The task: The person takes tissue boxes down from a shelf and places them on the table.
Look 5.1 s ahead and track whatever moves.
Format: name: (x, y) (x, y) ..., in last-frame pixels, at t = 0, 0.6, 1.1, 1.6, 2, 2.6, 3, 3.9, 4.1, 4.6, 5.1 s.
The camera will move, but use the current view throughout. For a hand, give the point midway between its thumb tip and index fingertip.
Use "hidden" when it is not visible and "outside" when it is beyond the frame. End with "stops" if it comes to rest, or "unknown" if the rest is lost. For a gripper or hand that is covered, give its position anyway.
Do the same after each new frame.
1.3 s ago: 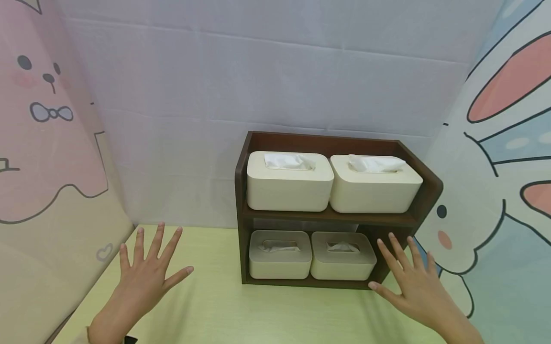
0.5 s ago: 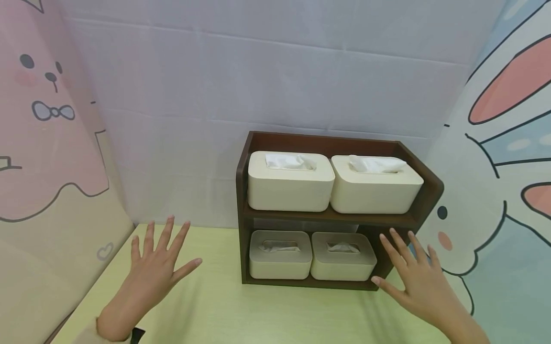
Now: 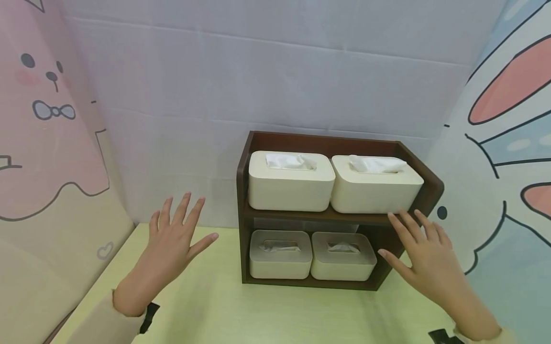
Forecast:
dark brown wooden shelf: (328, 214) (328, 214) (328, 214) (328, 214) (328, 214) (328, 214) (327, 214) (317, 214) (313, 214) (301, 213) (290, 212)
left hand: (209, 218) (229, 190) (238, 178) (241, 177) (241, 176) (240, 176) (240, 175) (227, 175) (221, 175) (207, 175) (194, 175)
right hand: (382, 233) (401, 192) (416, 177) (429, 178) (428, 180) (427, 179) (426, 181) (415, 181) (410, 180) (396, 179) (384, 178)

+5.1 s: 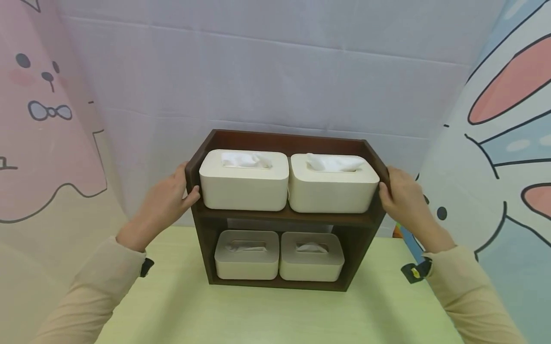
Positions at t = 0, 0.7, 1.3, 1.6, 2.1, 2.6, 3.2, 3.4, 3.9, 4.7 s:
left hand: (190, 176) (190, 179) (189, 174) (191, 173) (211, 158) (242, 166) (246, 170) stops
right hand: (382, 179) (383, 179) (384, 173) (382, 168) (377, 159) stops

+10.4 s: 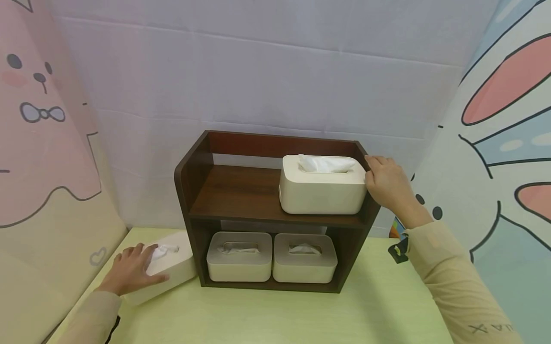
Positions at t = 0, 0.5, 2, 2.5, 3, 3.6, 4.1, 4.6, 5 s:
left hand: (160, 261) (163, 264) (133, 268) (124, 265) (126, 253) (139, 222) (149, 184) (164, 152) (182, 139)

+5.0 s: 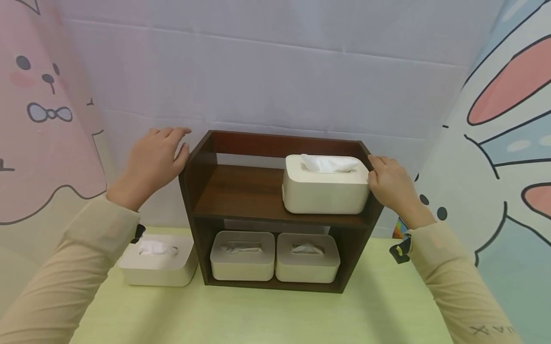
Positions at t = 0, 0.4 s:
left hand: (186, 139) (205, 141)

